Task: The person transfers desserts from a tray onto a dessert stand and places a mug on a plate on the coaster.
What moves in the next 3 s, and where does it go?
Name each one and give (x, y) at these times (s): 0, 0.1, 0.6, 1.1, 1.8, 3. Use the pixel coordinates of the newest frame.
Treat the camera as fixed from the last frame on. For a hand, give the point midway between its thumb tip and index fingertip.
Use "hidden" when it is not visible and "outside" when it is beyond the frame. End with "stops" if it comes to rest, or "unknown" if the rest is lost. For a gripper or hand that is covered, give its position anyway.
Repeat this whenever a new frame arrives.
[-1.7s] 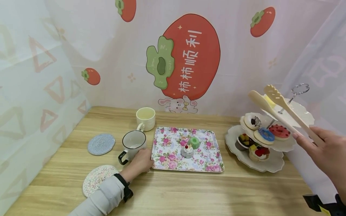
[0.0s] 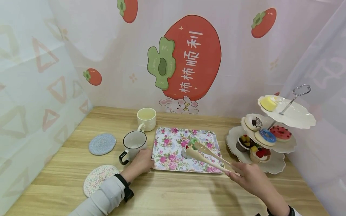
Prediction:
beige serving tongs: (213, 160) (212, 160) (210, 162) (211, 162) (213, 163) (254, 159)
white cake with cherry: (187, 151) (187, 151) (187, 151) (188, 151) (190, 150) (222, 138)
right hand: (227, 171) (226, 172) (222, 174) (222, 173) (226, 175) (271, 176)

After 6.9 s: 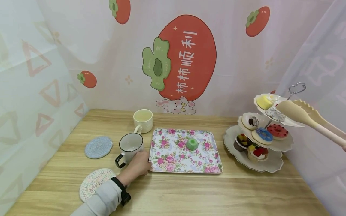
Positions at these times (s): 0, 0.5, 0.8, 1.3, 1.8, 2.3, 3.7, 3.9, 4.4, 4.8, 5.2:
beige serving tongs: hidden hidden hidden (282, 130) (260, 138) (243, 144) (218, 155) (217, 155) (214, 155) stops

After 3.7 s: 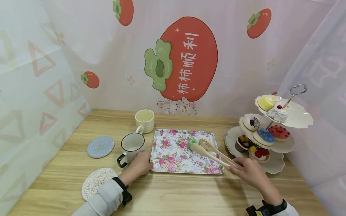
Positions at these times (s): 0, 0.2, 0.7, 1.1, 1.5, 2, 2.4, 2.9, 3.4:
beige serving tongs: (219, 156) (218, 156) (215, 156) (215, 155) (215, 156) (220, 154) (225, 154) (238, 153) (258, 151)
small green cake: (192, 144) (192, 144) (193, 144) (193, 144) (193, 144) (196, 142) (200, 141) (210, 138) (225, 133)
right hand: (227, 167) (226, 166) (225, 167) (224, 166) (224, 166) (229, 166) (235, 166) (252, 166) (275, 167)

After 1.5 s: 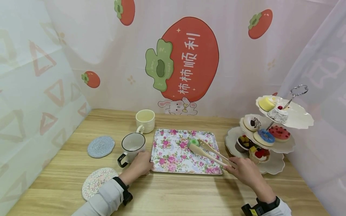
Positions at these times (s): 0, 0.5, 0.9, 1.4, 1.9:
beige serving tongs: (215, 156) (220, 154) (226, 154) (238, 153) (259, 152)
small green cake: (194, 144) (197, 142) (200, 142) (210, 138) (226, 133)
right hand: (224, 166) (230, 166) (236, 166) (252, 166) (275, 167)

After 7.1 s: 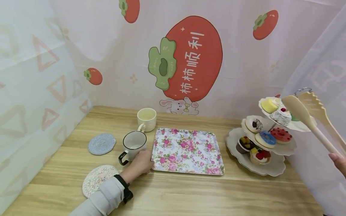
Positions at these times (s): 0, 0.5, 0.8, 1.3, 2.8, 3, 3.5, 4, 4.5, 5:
beige serving tongs: hidden hidden (282, 134) (255, 140) (209, 152) (208, 152) stops

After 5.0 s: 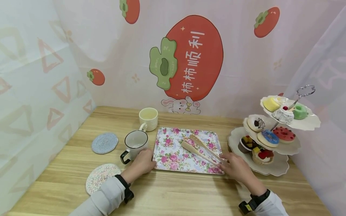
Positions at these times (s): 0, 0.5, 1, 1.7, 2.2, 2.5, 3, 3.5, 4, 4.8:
white speckled woven coaster: (103, 179) (103, 179) (103, 179) (103, 179) (103, 179) (103, 179) (105, 180) (105, 180) (110, 183) (127, 186)
left hand: (151, 163) (154, 162) (155, 173) (150, 185) (132, 186) (121, 185) (112, 182) (111, 184) (114, 188) (130, 190)
right hand: (217, 162) (214, 168) (206, 177) (198, 185) (188, 195) (186, 194) (185, 195) (185, 196) (191, 191) (193, 190)

